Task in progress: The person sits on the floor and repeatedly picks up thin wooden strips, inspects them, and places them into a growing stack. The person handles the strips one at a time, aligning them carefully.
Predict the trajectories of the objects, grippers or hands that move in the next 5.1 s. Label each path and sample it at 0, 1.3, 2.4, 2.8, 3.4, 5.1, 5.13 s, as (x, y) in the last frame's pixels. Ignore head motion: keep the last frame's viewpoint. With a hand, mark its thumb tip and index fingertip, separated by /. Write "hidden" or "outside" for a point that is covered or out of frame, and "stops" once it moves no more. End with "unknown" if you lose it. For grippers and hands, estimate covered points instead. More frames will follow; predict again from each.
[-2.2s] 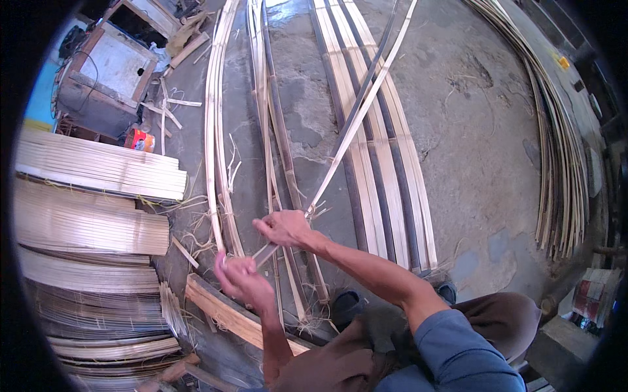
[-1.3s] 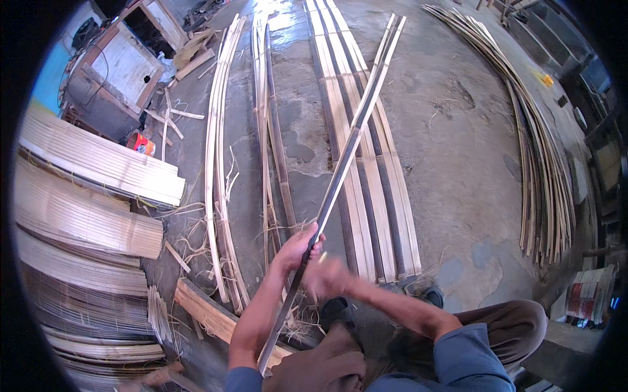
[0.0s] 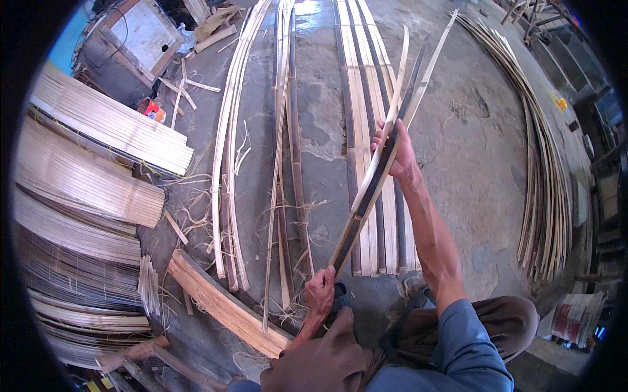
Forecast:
dark bamboo strip: (385, 162) (380, 162) (378, 157) (374, 164) (364, 176) (296, 234) (296, 238)
pale bamboo strip: (378, 157) (390, 114) hidden hidden hidden hidden hidden
pale bamboo strip: (397, 145) (389, 162) (387, 157) (382, 157) (372, 178) (300, 225) (300, 229)
left hand: (331, 268)/(328, 279) (333, 259)/(329, 271) (346, 274)/(349, 280) (334, 288)/(334, 291) (339, 275)/(318, 265) (296, 220)/(308, 231) (297, 227)/(308, 237)
right hand: (399, 122)/(382, 127) (379, 142)/(385, 141) (384, 133)/(375, 141) (374, 137)/(369, 144) (360, 129)/(354, 146) (298, 261)/(297, 269) (306, 249)/(306, 257)

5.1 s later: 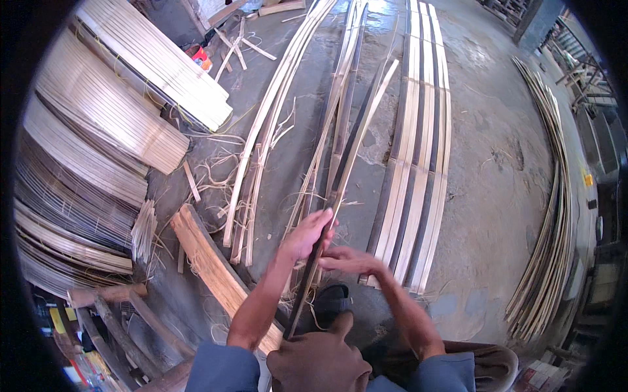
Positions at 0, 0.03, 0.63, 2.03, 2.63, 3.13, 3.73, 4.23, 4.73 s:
dark bamboo strip: (327, 220) (325, 225) (348, 183) (368, 207) (308, 285) (333, 226) (339, 237) (347, 232) (338, 214)
pale bamboo strip: (334, 214) (332, 217) (357, 184) (376, 210) (357, 220) (341, 228) (356, 241) hidden hidden
left hand: (332, 208)/(338, 221) (331, 214)/(336, 227) (337, 268)/(328, 264) (339, 271)/(338, 283) (326, 269)/(320, 268) (323, 250)/(321, 246) (334, 250)/(336, 253) (330, 253)/(332, 255) (332, 248)/(335, 260)
right hand: (320, 248)/(312, 255) (331, 238)/(325, 246) (359, 115)/(343, 138) (412, 135)/(382, 142) (261, 190)/(257, 184) (344, 197)/(331, 205) (389, 163)/(380, 160) (387, 155)/(355, 161) (342, 154)/(332, 165)

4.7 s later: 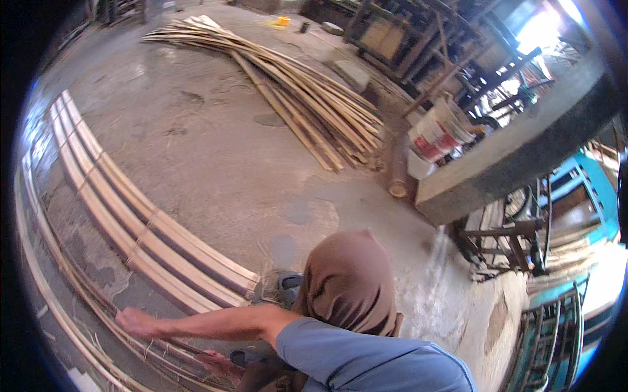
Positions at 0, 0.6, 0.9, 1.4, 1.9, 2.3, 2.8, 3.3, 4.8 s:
dark bamboo strip: (167, 343) (171, 341) (173, 339) (172, 338) (170, 337) (134, 333) (136, 321) (106, 307) (126, 241)
left hand: (198, 357)/(212, 354) (216, 332)/(234, 336) (216, 333)/(234, 337) (212, 347)/(232, 349) (200, 365)/(221, 366) (106, 314)/(124, 315) (210, 391)/(214, 382) (166, 359)/(178, 361) (220, 358)/(227, 358)
right hand: (114, 323)/(125, 332) (132, 388)/(133, 380) (107, 311)/(115, 316) outside (131, 286)/(131, 295) (208, 381)/(212, 378) (137, 324)/(154, 327) (146, 310)/(150, 320) (137, 238)/(150, 242)

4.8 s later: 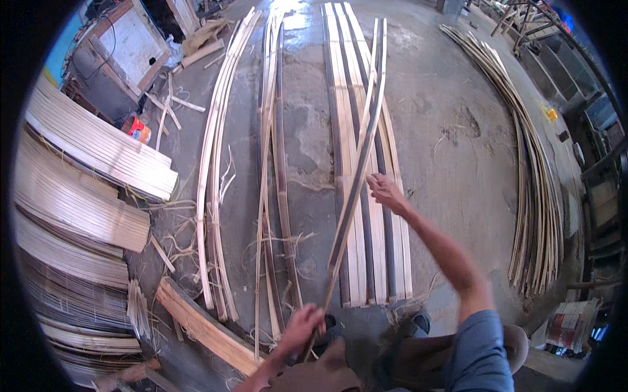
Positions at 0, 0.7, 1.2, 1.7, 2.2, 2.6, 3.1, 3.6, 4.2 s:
dark bamboo strip: (361, 171) (397, 195) (386, 198) (386, 198) (384, 200) (384, 200) (381, 204) (381, 192) (380, 182)
left hand: (320, 311)/(323, 315) (378, 236)/(383, 243) (382, 282)/(383, 279) (380, 280)/(381, 279) (377, 277)/(379, 276) (378, 279)/(381, 278) (377, 283)/(378, 282) (384, 280)/(383, 278) (387, 282)/(386, 284)
right hand: (366, 177)/(368, 190) (376, 288)/(370, 300) (389, 234)/(381, 241) (389, 235)/(382, 238) (404, 243)/(392, 244) (393, 236)/(383, 248) (385, 254)/(387, 257) (388, 241)/(384, 227) (356, 244)/(351, 237)

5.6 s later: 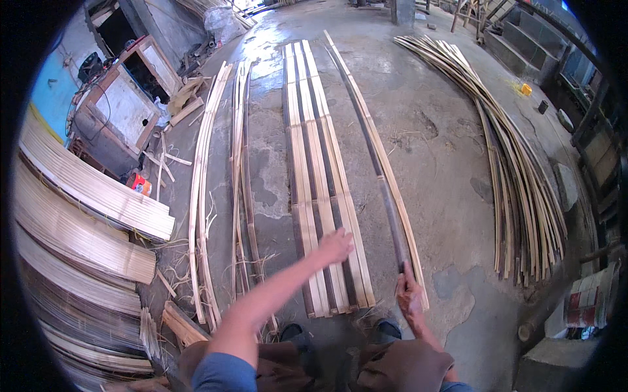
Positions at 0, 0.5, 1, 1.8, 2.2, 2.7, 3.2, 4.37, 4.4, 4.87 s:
dark bamboo strip: (382, 178) (355, 198) (358, 202) (362, 216) (364, 214) (360, 205) (357, 194) stops
pale bamboo strip: (385, 167) (385, 167) (385, 167) (385, 167) (385, 167) (385, 167) (385, 167) (396, 170) (393, 170) (364, 180)
left hand: (351, 249)/(348, 238) (365, 266)/(360, 247) (365, 266)/(361, 246) (362, 266)/(367, 246) (363, 266)/(370, 249) (369, 268)/(369, 248) (373, 270)/(370, 250) stops
right hand: (402, 277)/(406, 264) (372, 274)/(376, 262) (371, 270)/(374, 259) (372, 269)/(376, 256) (373, 270)/(377, 256) (374, 275)/(375, 261) (400, 269)/(407, 256) (431, 268)/(433, 265) (428, 268)/(429, 265) (388, 269)/(392, 257)

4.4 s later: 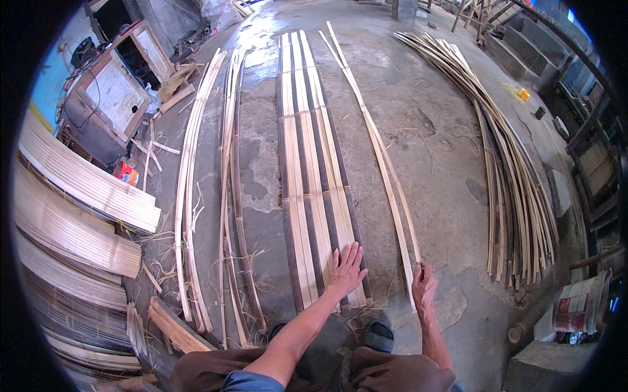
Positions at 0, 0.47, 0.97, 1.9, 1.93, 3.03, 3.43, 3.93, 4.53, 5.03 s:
pale bamboo strip: (389, 167) (357, 175) (355, 191) stops
pale bamboo strip: (384, 174) (384, 174) (384, 174) (387, 178) (388, 178) (358, 187) (361, 188) (350, 182) stops
thin pale bamboo strip: (223, 191) (223, 191) (223, 191) (223, 191) (223, 191) (223, 191) (223, 191) (223, 191) (223, 191) (228, 276)
left hand: (366, 271)/(360, 248) (364, 270)/(359, 247) (362, 270)/(359, 246) (367, 274)/(366, 252) (367, 275)/(366, 253) (365, 272)/(367, 250) (367, 272)/(371, 251) (336, 225)/(337, 214) (219, 297)/(218, 301) (238, 309)/(240, 317)
right hand: (420, 268)/(421, 265) (379, 268)/(382, 255) (367, 262)/(370, 251) (405, 271)/(414, 259) (405, 272)/(414, 260) (372, 262)/(374, 253) (372, 264)/(377, 253) (397, 256)/(400, 248) (403, 240)/(400, 236) (322, 287)/(319, 283)

